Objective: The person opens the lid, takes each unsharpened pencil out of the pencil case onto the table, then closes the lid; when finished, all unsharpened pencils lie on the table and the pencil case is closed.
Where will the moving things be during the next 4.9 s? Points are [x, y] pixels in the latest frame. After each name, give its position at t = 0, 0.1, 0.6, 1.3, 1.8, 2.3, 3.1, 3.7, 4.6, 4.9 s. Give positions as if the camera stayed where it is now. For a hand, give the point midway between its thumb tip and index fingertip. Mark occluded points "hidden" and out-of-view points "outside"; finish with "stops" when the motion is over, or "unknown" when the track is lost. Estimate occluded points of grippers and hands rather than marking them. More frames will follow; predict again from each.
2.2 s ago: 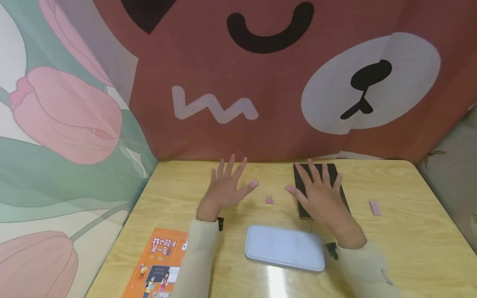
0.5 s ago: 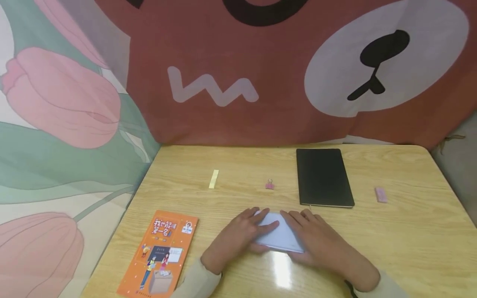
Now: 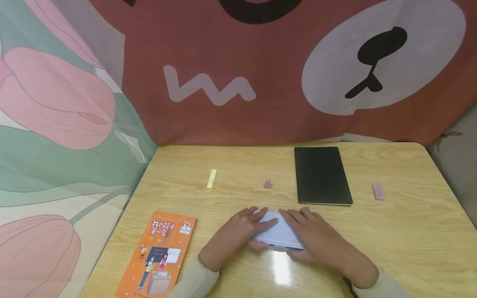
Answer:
light blue pencil case: [279, 231] [280, 230] [282, 228] [281, 223] [281, 217] stops
pinkish red striped pencil: hidden hidden hidden hidden hidden [280, 218] [361, 226] stops
left hand: [275, 232] [275, 233] [269, 214] [257, 223] [254, 219] unknown
right hand: [285, 230] [285, 230] [291, 221] [291, 198] [285, 215] [288, 222] [366, 229] [342, 222] [287, 224] [291, 224]

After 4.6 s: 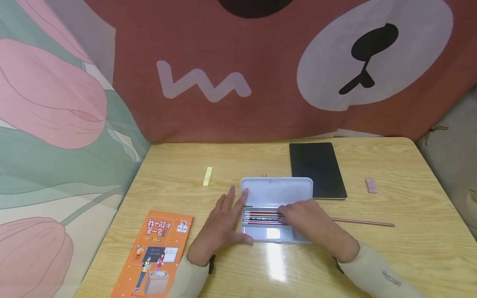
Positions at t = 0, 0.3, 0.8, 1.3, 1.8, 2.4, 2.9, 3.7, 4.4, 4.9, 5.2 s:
dark blue striped pencil: hidden hidden [279, 218] [301, 212] [362, 232] stops
red striped pencil: hidden hidden hidden hidden hidden hidden hidden hidden [282, 216] [351, 213] [356, 214]
right hand: [284, 220] [288, 220] [291, 221] [306, 217] [367, 236] [363, 228] [361, 228] [289, 228] [287, 223] [359, 218] [363, 219]

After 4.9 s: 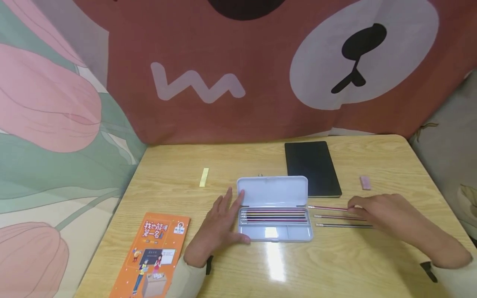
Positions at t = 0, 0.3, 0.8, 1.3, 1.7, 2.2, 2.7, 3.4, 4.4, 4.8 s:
dark green striped pencil: hidden hidden hidden hidden [275, 215] [278, 215] [339, 213] [355, 233] stops
right hand: [353, 214] [358, 215] [354, 214] [298, 215] [280, 221] [286, 217] [346, 218] [364, 239] [285, 219] [283, 217]

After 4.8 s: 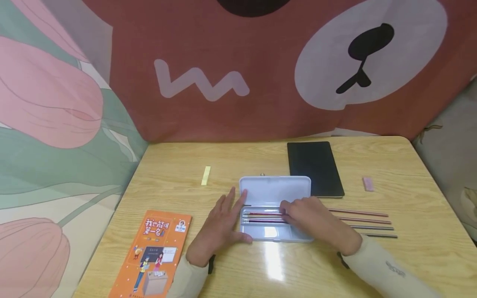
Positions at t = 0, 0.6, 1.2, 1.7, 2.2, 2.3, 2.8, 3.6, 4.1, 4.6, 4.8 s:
red striped pencil: [279, 214] [333, 224] [361, 241] stops
yellow striped pencil: hidden [276, 217] [276, 217] [276, 217] [276, 217] [276, 217] [277, 215] [351, 204] stops
right hand: [285, 217] [344, 227] [369, 244] [362, 237] [291, 220] [286, 219] [287, 216] [363, 207] [362, 210] [346, 205] [316, 212]

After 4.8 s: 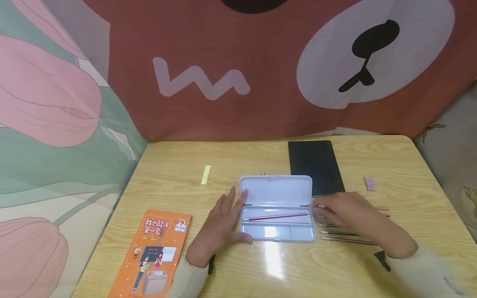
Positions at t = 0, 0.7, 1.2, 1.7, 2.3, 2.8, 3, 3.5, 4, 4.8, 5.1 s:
red striped pencil: [277, 217] [285, 213] [352, 235] [363, 249] stops
dark blue striped pencil: hidden hidden hidden hidden hidden hidden hidden [278, 223] [327, 232] [363, 255] [365, 254]
right hand: [317, 213] [310, 215] [372, 238] [387, 253] [382, 251] [329, 227] [301, 228] [295, 227] [346, 237] [388, 263] [391, 261]

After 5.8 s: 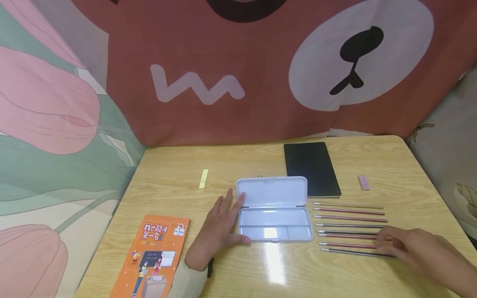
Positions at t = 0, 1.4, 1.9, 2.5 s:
light blue pencil case: [274, 211] [273, 217] [275, 224] [274, 227]
left hand: [249, 218] [252, 218] [261, 246] [259, 205]
right hand: [379, 247] [293, 221] [289, 245] [289, 221]

